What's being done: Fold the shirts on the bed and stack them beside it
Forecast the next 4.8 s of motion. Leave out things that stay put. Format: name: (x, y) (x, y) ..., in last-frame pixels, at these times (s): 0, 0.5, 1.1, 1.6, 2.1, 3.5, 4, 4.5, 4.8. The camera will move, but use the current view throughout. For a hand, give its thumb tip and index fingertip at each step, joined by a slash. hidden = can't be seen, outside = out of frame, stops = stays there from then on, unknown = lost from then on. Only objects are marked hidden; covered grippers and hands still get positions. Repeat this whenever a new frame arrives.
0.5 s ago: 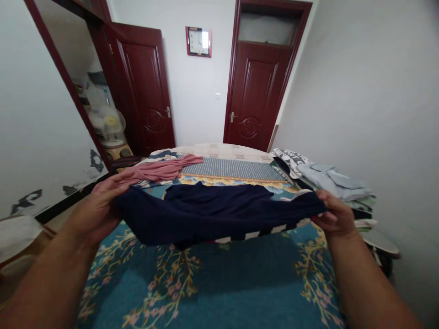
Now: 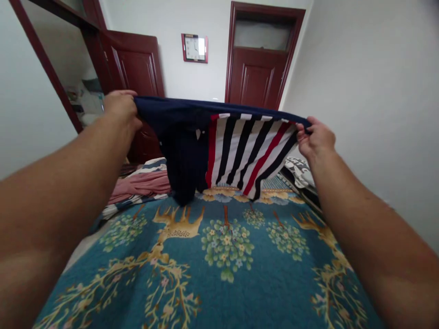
navy shirt with red and white stripes: (218, 146) (214, 182) (221, 201) (218, 224) (226, 231) (216, 219) stops
right hand: (305, 133)/(306, 121) (292, 189)/(290, 181) (289, 220)/(285, 213) (319, 253)/(308, 241) (322, 246)/(315, 245) (302, 218)/(301, 220) (313, 226)/(310, 214) (314, 232)/(309, 231) (311, 235)/(306, 225)

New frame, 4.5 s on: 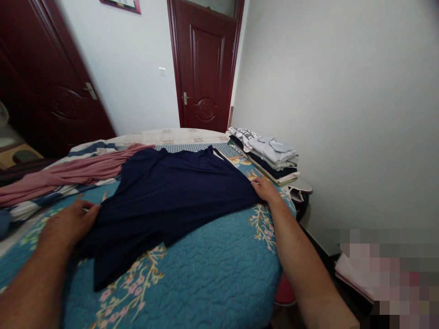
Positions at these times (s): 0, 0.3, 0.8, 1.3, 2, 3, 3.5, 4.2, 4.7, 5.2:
navy shirt with red and white stripes: (173, 192) (175, 191) (175, 191) (181, 200) (182, 202) (180, 199) (184, 192) (179, 196) (179, 191) (175, 191)
left hand: (101, 204)/(93, 210) (103, 205)/(96, 210) (105, 203)/(98, 206) (130, 183)/(130, 179) (131, 185)/(131, 180) (129, 183)/(129, 179) (117, 194)/(117, 187) (117, 262)/(119, 265) (119, 232)/(121, 236) (85, 274)/(106, 248)
right hand: (253, 182)/(251, 183) (251, 184)/(248, 179) (257, 186)/(256, 185) (221, 155)/(216, 153) (219, 149)/(219, 144) (228, 167)/(229, 163) (244, 176)/(242, 174) (215, 215)/(208, 207) (223, 212)/(215, 207) (263, 202)/(251, 193)

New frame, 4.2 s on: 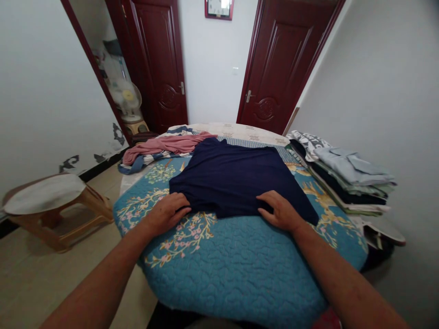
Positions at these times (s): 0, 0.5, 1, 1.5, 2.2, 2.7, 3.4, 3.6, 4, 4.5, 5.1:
navy shirt with red and white stripes: (235, 179) (235, 175) (231, 174) (237, 180) (239, 180) (241, 167) (232, 165) (232, 165) (231, 165) (231, 166) (231, 169)
left hand: (189, 208)/(188, 211) (193, 189)/(191, 193) (169, 207)/(180, 197) (184, 226)/(193, 216) (187, 212)/(186, 216) (197, 154)/(194, 158) (182, 170)/(181, 167) (179, 171)/(179, 169) (173, 173)/(172, 170) (171, 173)/(171, 171) (192, 166)/(191, 161)
right hand: (261, 208)/(255, 199) (269, 209)/(261, 201) (317, 218)/(304, 203) (309, 221)/(308, 215) (316, 214)/(313, 211) (299, 173)/(298, 176) (301, 178)/(298, 174) (301, 178)/(296, 174) (302, 175)/(298, 172) (301, 178)/(295, 176) (289, 174)/(293, 175)

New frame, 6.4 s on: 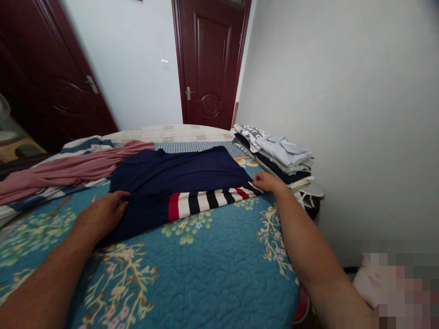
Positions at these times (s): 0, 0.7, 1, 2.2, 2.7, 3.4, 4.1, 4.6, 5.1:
navy shirt with red and white stripes: (175, 185) (179, 185) (178, 184) (181, 185) (183, 185) (184, 187) (181, 186) stops
left hand: (127, 201)/(130, 197) (128, 199)/(129, 200) (119, 194)/(119, 194) (135, 197)/(139, 187) (159, 203)/(151, 189) (148, 203)/(129, 195) (145, 204)/(130, 194) (142, 205)/(129, 194) (126, 179)/(120, 173)
right hand: (256, 183)/(257, 185) (253, 174)/(250, 175) (252, 172)/(251, 171) (219, 191)/(213, 185) (226, 185)/(228, 176) (239, 182)/(241, 175) (238, 181)/(241, 173) (236, 181)/(240, 173) (236, 172)/(237, 169)

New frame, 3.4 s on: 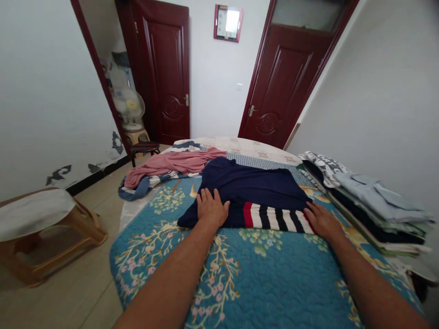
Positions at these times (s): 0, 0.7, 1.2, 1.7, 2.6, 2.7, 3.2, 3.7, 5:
navy shirt with red and white stripes: (250, 196) (248, 194) (250, 195) (248, 196) (246, 202) (245, 201) (248, 198) (250, 204) (243, 204)
left hand: (228, 200)/(214, 188) (225, 200)/(213, 188) (222, 200)/(212, 187) (215, 176)/(209, 170) (220, 158)/(219, 157) (218, 156)/(218, 154) (222, 149)/(223, 145) (209, 194)/(215, 186) unknown
right hand: (306, 210)/(306, 203) (304, 208)/(307, 201) (302, 208)/(305, 200) (303, 198)/(303, 195) (287, 172)/(286, 171) (288, 172)/(287, 172) (294, 169)/(294, 168) (305, 199)/(300, 192) (314, 200)/(309, 195)

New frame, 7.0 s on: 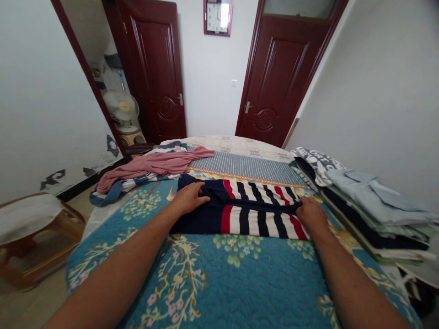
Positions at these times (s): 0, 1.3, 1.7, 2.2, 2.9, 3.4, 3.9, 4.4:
left hand: (206, 196)/(206, 188) (186, 183)/(186, 185) (177, 181)/(177, 182) (217, 209)/(219, 200) (213, 195)/(209, 200) (220, 204)/(223, 196) (218, 208)/(224, 195) (217, 207)/(211, 188)
right hand: (304, 207)/(300, 205) (282, 204)/(279, 199) (281, 203)/(281, 206) (285, 208)/(283, 208) (291, 197)/(289, 200) (303, 204)/(304, 206) (288, 194)/(286, 185) (281, 196)/(285, 189)

